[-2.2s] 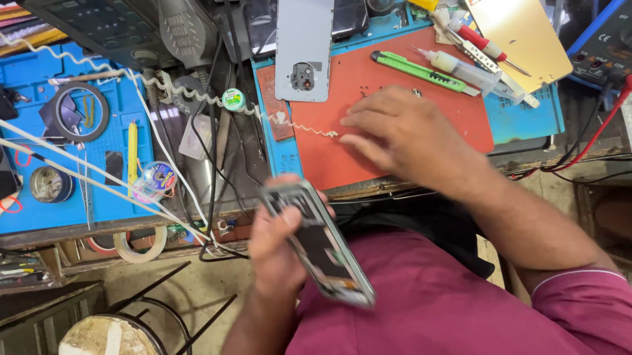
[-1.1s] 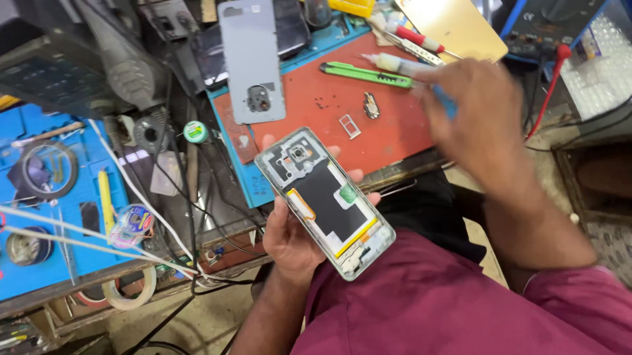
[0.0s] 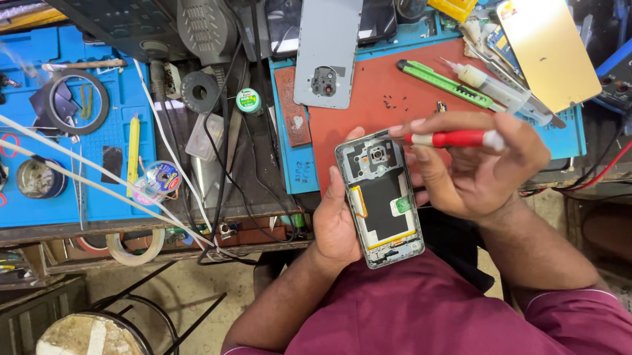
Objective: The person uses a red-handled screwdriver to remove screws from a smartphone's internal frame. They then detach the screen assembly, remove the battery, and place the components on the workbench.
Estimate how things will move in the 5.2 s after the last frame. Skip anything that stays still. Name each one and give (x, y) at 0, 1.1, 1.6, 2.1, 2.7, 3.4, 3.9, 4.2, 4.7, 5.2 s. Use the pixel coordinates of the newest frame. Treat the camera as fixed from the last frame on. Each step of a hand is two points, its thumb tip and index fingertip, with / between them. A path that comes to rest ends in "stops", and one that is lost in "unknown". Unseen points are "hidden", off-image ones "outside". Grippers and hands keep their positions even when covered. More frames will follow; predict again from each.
red-handled screwdriver: (449, 139) (425, 145) (431, 135) (438, 144) (434, 150) (417, 158) (405, 167) (404, 154) (418, 163) (401, 178)
left hand: (328, 169)/(363, 131) (329, 165)/(366, 129) (333, 165)/(371, 130) (334, 167)/(371, 129) (333, 167)/(367, 129) (337, 167)/(374, 130) (339, 166)/(375, 130) (341, 166)/(376, 128) (335, 163)/(373, 125) (336, 164)/(371, 126)
right hand: (421, 146)/(497, 105) (406, 155)/(436, 120) (410, 149)/(457, 109) (406, 157)/(450, 129) (411, 156)/(463, 136) (395, 166)/(456, 137) (370, 170)/(432, 149) (381, 165)/(421, 137) (397, 173)/(461, 137) (381, 179)/(429, 165)

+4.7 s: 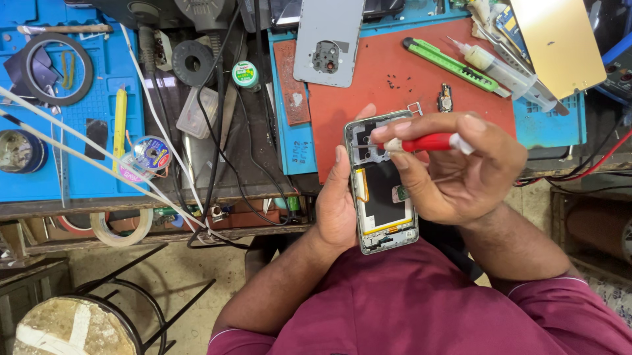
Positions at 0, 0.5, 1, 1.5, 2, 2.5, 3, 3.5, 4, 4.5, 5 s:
opened smartphone: (381, 183) (382, 183) (380, 184) (355, 156) (355, 132) (364, 127) (379, 100) (386, 110) (395, 123) (409, 130) (369, 143)
red-handled screwdriver: (423, 143) (405, 157) (402, 151) (468, 22) (478, 24) stops
grey phone inner frame: (381, 183) (382, 183) (380, 184) (355, 156) (355, 132) (360, 122) (409, 85) (429, 101) (440, 119) (448, 118) (366, 140)
left hand: (333, 145)/(373, 108) (334, 146)/(371, 109) (334, 145)/(370, 109) (297, 134)/(320, 84) (356, 160)/(288, 77) (373, 158)/(290, 67) (395, 139)/(325, 30) (386, 142)/(375, 52) (374, 140)/(404, 81) (381, 147)/(429, 109) (349, 185)/(310, 85)
right hand: (398, 156)/(470, 115) (381, 161)/(437, 143) (388, 161)/(428, 126) (465, 69)/(482, 41) (383, 195)/(392, 131) (393, 177)/(395, 122) (441, 133)/(446, 94) (445, 143)/(440, 96) (447, 155)/(435, 82) (450, 155)/(449, 80) (378, 212)/(407, 117)

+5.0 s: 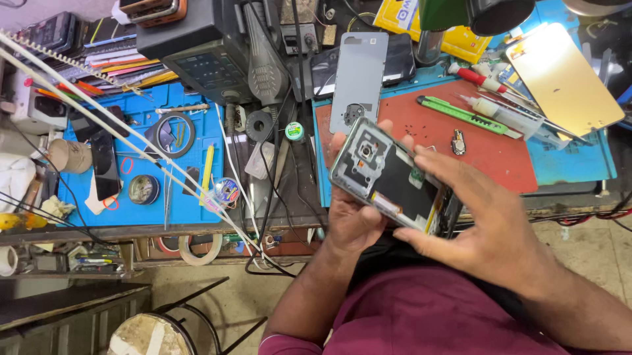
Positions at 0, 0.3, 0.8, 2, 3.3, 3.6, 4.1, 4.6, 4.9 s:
opened smartphone: (392, 180) (395, 195) (407, 244) (432, 250) (436, 257) (435, 254) (437, 250) stops
red-handled screwdriver: (482, 81) (482, 81) (482, 81) (489, 189) (466, 188) (471, 195) (483, 190) (494, 187) (492, 191)
grey phone inner frame: (389, 177) (391, 192) (407, 244) (432, 250) (436, 257) (435, 254) (437, 250) stops
left hand: (374, 215)/(343, 136) (356, 226)/(342, 151) (358, 215)/(381, 169) (391, 232)/(410, 183) (397, 231)/(416, 186) (398, 233)/(416, 187) (403, 234)/(418, 184) stops
right hand: (405, 242)/(422, 158) (400, 246)/(427, 171) (514, 118)/(518, 115) (467, 202)/(522, 172) (449, 208)/(466, 184) (453, 213)/(481, 181) (460, 212)/(492, 190) (461, 200)/(528, 160) (456, 199)/(532, 169)

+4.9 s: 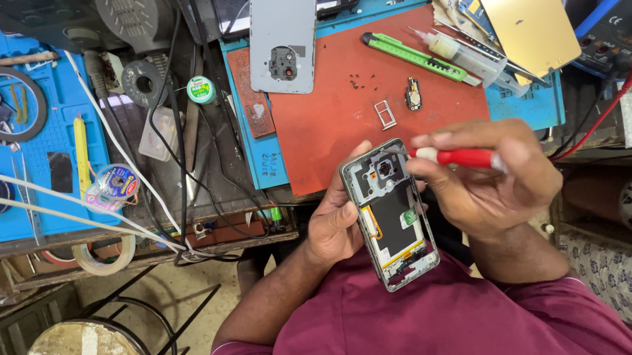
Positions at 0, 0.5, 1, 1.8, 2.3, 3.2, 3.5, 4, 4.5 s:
opened smartphone: (389, 215) (390, 215) (389, 217) (343, 133) (341, 131) (361, 98) (361, 92) (365, 121) (331, 103)
red-handled screwdriver: (456, 157) (465, 156) (497, 127) (474, 7) stops
grey phone inner frame: (389, 215) (390, 215) (389, 217) (343, 133) (341, 131) (403, 85) (405, 80) (376, 120) (331, 103)
left hand: (352, 207)/(365, 145) (355, 208)/(366, 148) (353, 211)/(366, 147) (335, 186)/(277, 105) (327, 184)/(274, 103) (375, 137)/(324, 32) (376, 137)/(334, 22) (364, 159)/(274, 38) (345, 164)/(235, 36)
right hand: (410, 161)/(503, 128) (422, 170)/(509, 134) (475, 140)/(587, 71) (373, 211)/(382, 101) (363, 189)/(373, 99) (417, 132)/(408, 71) (419, 123)/(410, 65) (383, 189)/(385, 40) (351, 195)/(352, 26)

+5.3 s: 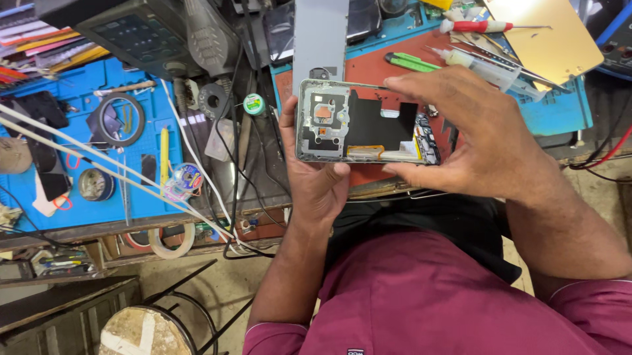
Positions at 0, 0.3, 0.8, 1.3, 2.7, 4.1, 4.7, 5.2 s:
opened smartphone: (367, 125) (367, 129) (367, 131) (370, 133) (343, 143) (357, 152) (392, 222) (395, 233)
grey phone inner frame: (367, 122) (368, 124) (364, 124) (362, 123) (360, 125) (405, 64) (398, 55) (398, 55)
left hand: (343, 170)/(297, 98) (313, 164)/(302, 110) (325, 158)/(317, 134) (324, 155)/(324, 140) (343, 172)/(318, 120) (321, 168)/(286, 127) (373, 204)/(380, 179) (391, 234)/(382, 182)
right hand: (395, 171)/(397, 86) (401, 164)/(384, 90) (369, 163)/(370, 146) (375, 150)/(379, 139) (360, 164)/(342, 139) (434, 103)/(443, 40) (408, 206)/(411, 180) (410, 218)/(410, 190)

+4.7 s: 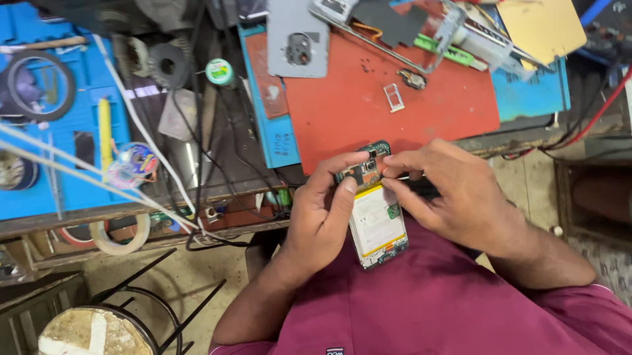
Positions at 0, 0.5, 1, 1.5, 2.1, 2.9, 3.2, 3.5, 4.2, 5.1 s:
opened smartphone: (372, 205) (375, 217) (364, 200) (338, 157) (322, 148) (314, 147) (303, 143) (303, 142) (357, 185) (367, 237)
left hand: (352, 187)/(360, 161) (371, 218)/(362, 164) (363, 215)/(350, 166) (352, 177)/(347, 128) (347, 166)/(329, 117) (340, 154)/(326, 112) (337, 142)/(304, 99) (333, 138)/(299, 98) (250, 154)/(357, 113) (370, 243)/(376, 198)
right hand: (388, 189)/(393, 162) (391, 201)/(393, 172) (410, 184)/(415, 148) (380, 174)/(385, 150) (359, 147)/(365, 134) (348, 135)/(353, 125) (360, 135)/(352, 121) (349, 138)/(356, 123) (392, 146)/(372, 136) (371, 267)/(395, 260)

